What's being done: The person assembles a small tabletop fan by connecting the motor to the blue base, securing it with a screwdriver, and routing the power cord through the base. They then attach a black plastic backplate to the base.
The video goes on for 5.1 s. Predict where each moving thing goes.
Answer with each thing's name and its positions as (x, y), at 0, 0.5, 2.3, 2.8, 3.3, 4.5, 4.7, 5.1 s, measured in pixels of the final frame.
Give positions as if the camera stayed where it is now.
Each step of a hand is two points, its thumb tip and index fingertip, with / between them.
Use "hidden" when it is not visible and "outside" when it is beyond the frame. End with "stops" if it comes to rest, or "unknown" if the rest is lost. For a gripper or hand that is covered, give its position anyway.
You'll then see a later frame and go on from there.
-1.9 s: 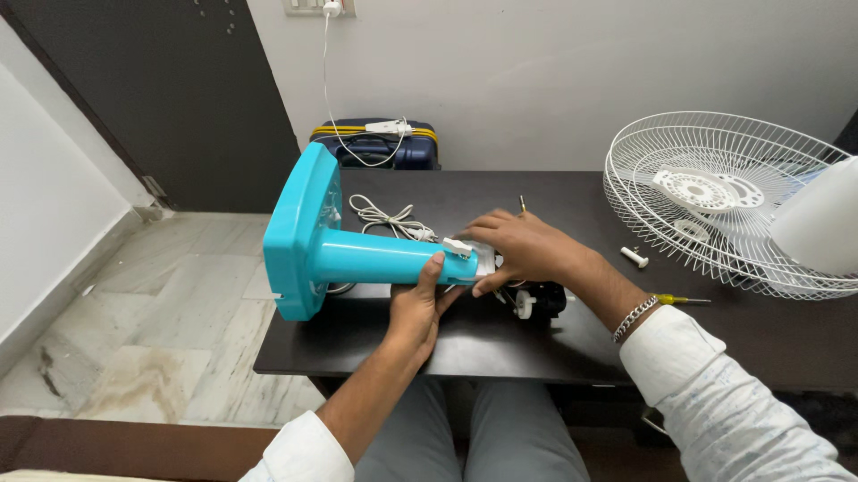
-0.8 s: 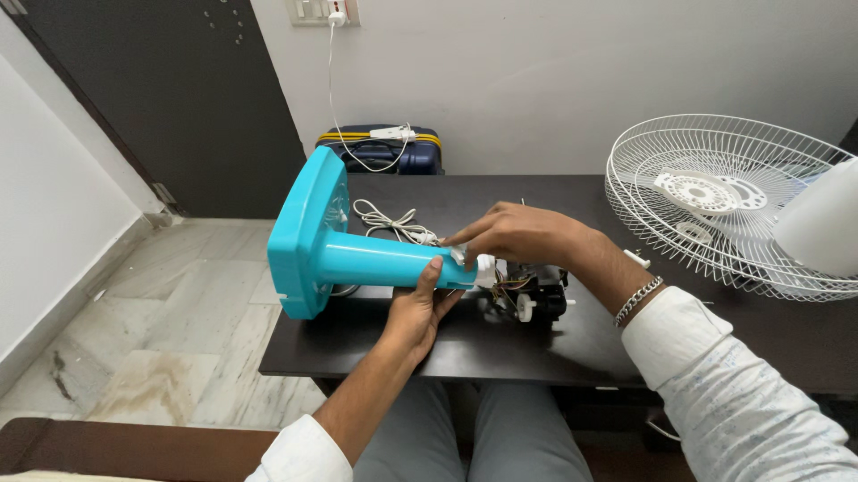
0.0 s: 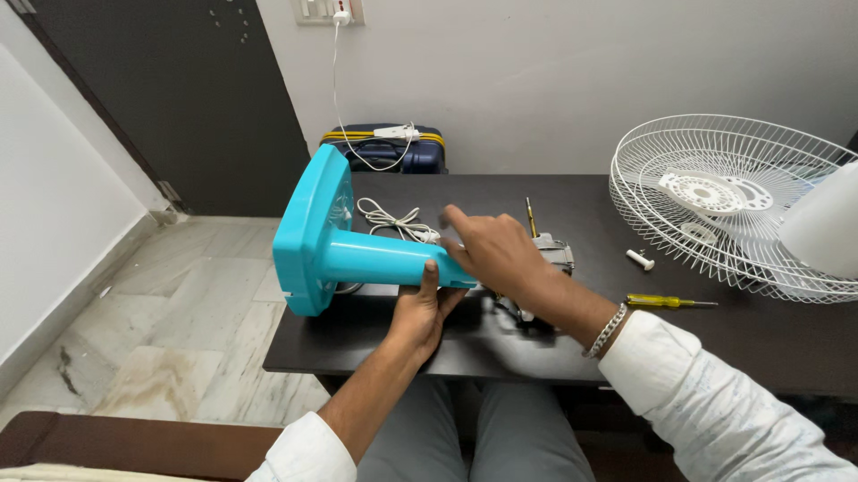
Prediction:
yellow screwdriver: (664, 301) (664, 301) (664, 301) (664, 301) (660, 307) (543, 239) stops
right hand: (442, 242)/(453, 225) (474, 266)/(437, 252) (646, 293)/(636, 279) (665, 332)/(654, 296) (652, 311)/(646, 292) (512, 278)/(536, 240) (512, 283)/(535, 240) (530, 252)/(530, 232)

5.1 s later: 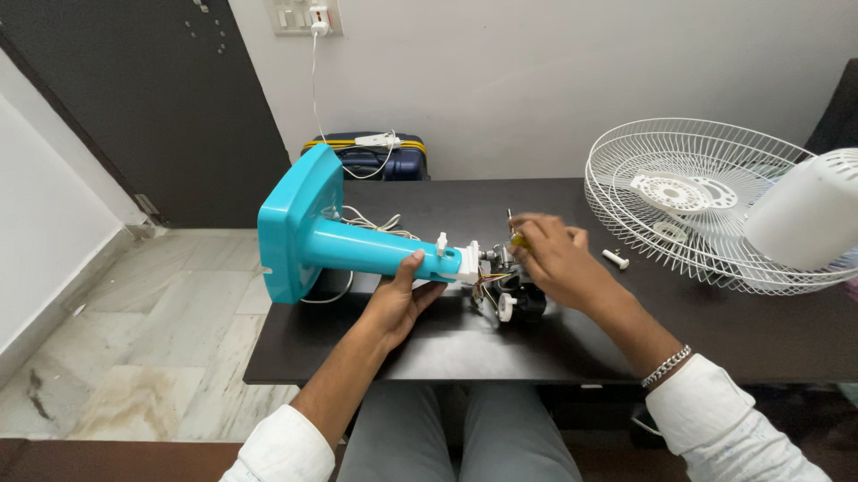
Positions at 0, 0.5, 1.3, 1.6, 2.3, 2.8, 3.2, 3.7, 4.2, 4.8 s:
yellow screwdriver: (517, 240) (504, 227) (486, 248) (489, 269) (475, 272) (475, 279) (475, 286) (474, 294) hidden hidden
left hand: (420, 252)/(420, 253) (429, 270)/(429, 256) (432, 281)/(430, 253) (434, 276)/(427, 233) (432, 275)/(430, 229) (427, 281)/(428, 231) (426, 283)/(429, 233) (425, 281)/(428, 233) stops
right hand: (512, 251)/(512, 231) (503, 220)/(506, 215) (481, 261)/(484, 229) (487, 283)/(496, 258) (476, 292)/(486, 276) (474, 304)/(464, 299) (471, 312)/(462, 300) (481, 311)/(475, 286) (470, 306)/(452, 285) (462, 293)/(456, 273)

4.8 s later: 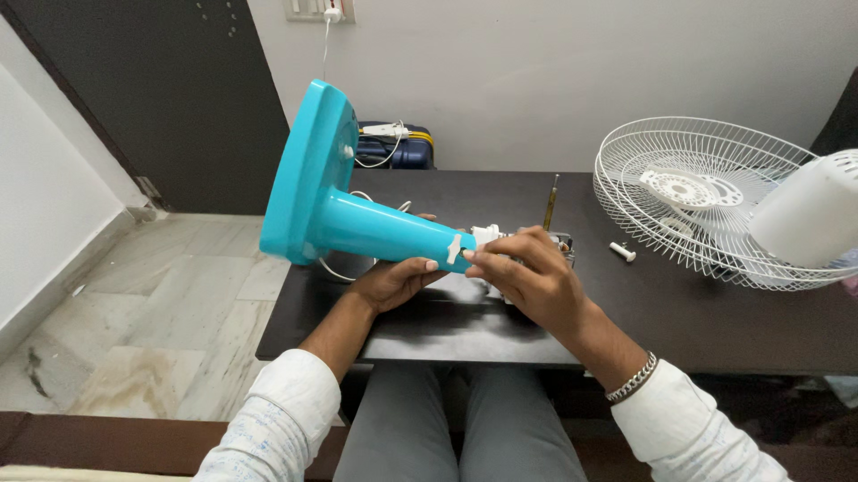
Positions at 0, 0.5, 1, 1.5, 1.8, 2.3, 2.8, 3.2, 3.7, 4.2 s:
right hand: (471, 275)/(467, 255) (466, 275)/(463, 252) (475, 273)/(468, 254) (482, 268)/(468, 254) (471, 274)/(460, 260) (473, 270)/(472, 255) (475, 270)/(455, 259) (470, 276)/(471, 260) (471, 274)/(450, 263) (470, 262)/(467, 243)

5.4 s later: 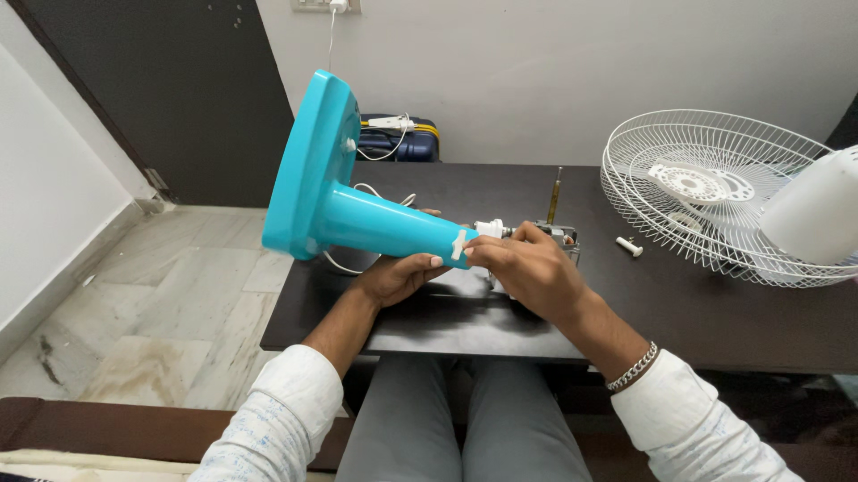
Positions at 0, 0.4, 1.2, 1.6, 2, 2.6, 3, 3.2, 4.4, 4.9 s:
yellow screwdriver: hidden (489, 264) (568, 243) (640, 256) (630, 276) (623, 272) (618, 270) (615, 271) (600, 263) (580, 247)
left hand: (436, 261)/(438, 216) (437, 262)/(438, 215) (439, 257)/(436, 215) (437, 248)/(432, 210) (435, 239)/(427, 212) (433, 231)/(432, 219) (435, 251)/(434, 244) (430, 287)/(424, 271) (334, 434)/(328, 428) (240, 127)/(248, 116)
right hand: (478, 260)/(474, 250) (471, 265)/(478, 245) (554, 242)/(591, 234) (624, 260)/(629, 250) (612, 285)/(616, 275) (609, 280)/(619, 274) (612, 278)/(623, 270) (611, 279)/(624, 271) (607, 282)/(620, 275) (594, 285)/(603, 273)

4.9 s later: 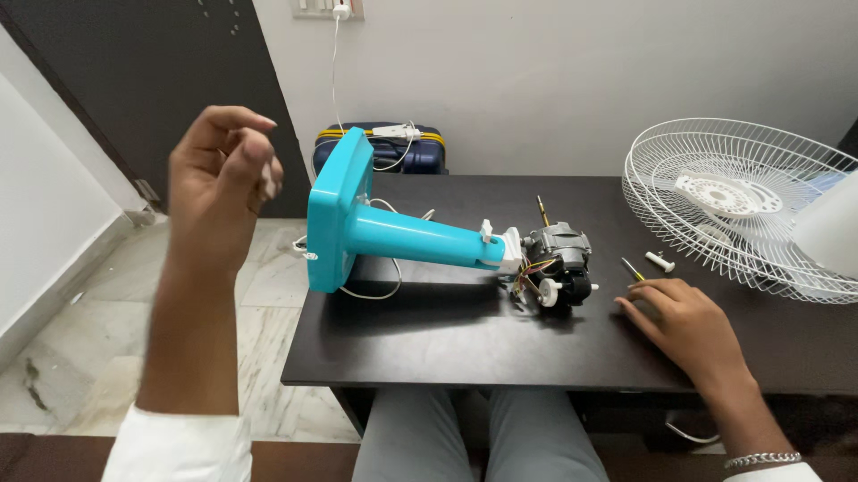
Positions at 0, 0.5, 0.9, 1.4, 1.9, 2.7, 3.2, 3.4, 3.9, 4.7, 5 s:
turquoise fan base with motor: (406, 237) (406, 237) (404, 240) (400, 236) (404, 237) (419, 221) (399, 247) (396, 254) (398, 275) (411, 266) (411, 268)
yellow screwdriver: (639, 278) (668, 301) stops
left hand: (270, 150)/(274, 138) (303, 191)/(301, 186) (308, 191)/(320, 183) (351, 200)/(322, 189) (341, 176)/(340, 175) (339, 256)/(335, 223) (317, 301)/(312, 280) (312, 312)/(311, 286) (322, 318)/(317, 298) (314, 316)/(318, 301) (299, 336)/(300, 299)
right hand: (627, 307)/(635, 294) (559, 308)/(607, 240) (539, 302)/(587, 238) (553, 280)/(584, 243) (563, 248)/(557, 271) (586, 299)/(592, 239) (581, 342)/(580, 260) (575, 351)/(579, 270) (574, 348)/(579, 287) (581, 340)/(587, 289) (581, 340)/(581, 295)

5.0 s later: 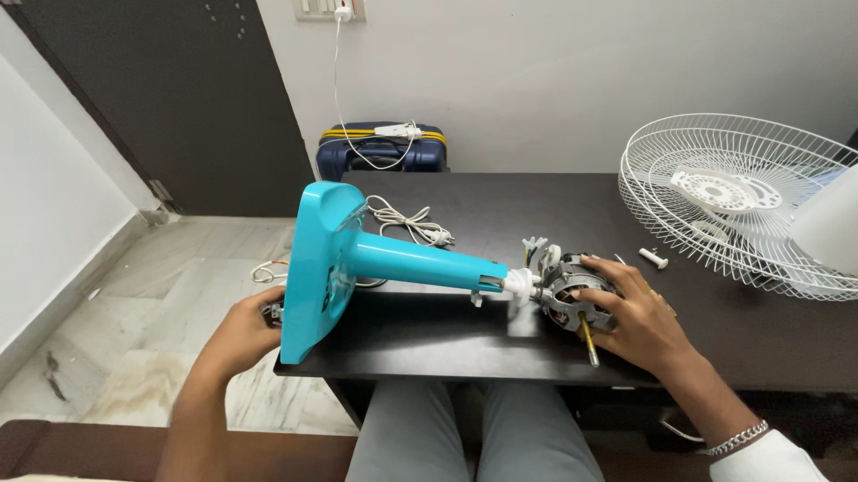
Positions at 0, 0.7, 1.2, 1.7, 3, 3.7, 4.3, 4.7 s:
turquoise fan base with motor: (406, 262) (406, 265) (407, 267) (408, 268) (419, 241) (427, 228) (425, 222) (428, 218)
left hand: (298, 330)/(299, 294) (296, 380)/(296, 289) (312, 372)/(295, 285) (340, 350)/(307, 291) (344, 196)/(321, 188) (338, 189)/(339, 201) (341, 208)/(331, 217) (344, 236)/(332, 227)
right hand: (578, 333)/(577, 288) (577, 339)/(576, 278) (574, 340)/(575, 285) (576, 343)/(568, 291) (588, 276)/(603, 216) (594, 238)/(594, 223) (578, 237)/(589, 233) (562, 246)/(583, 226)

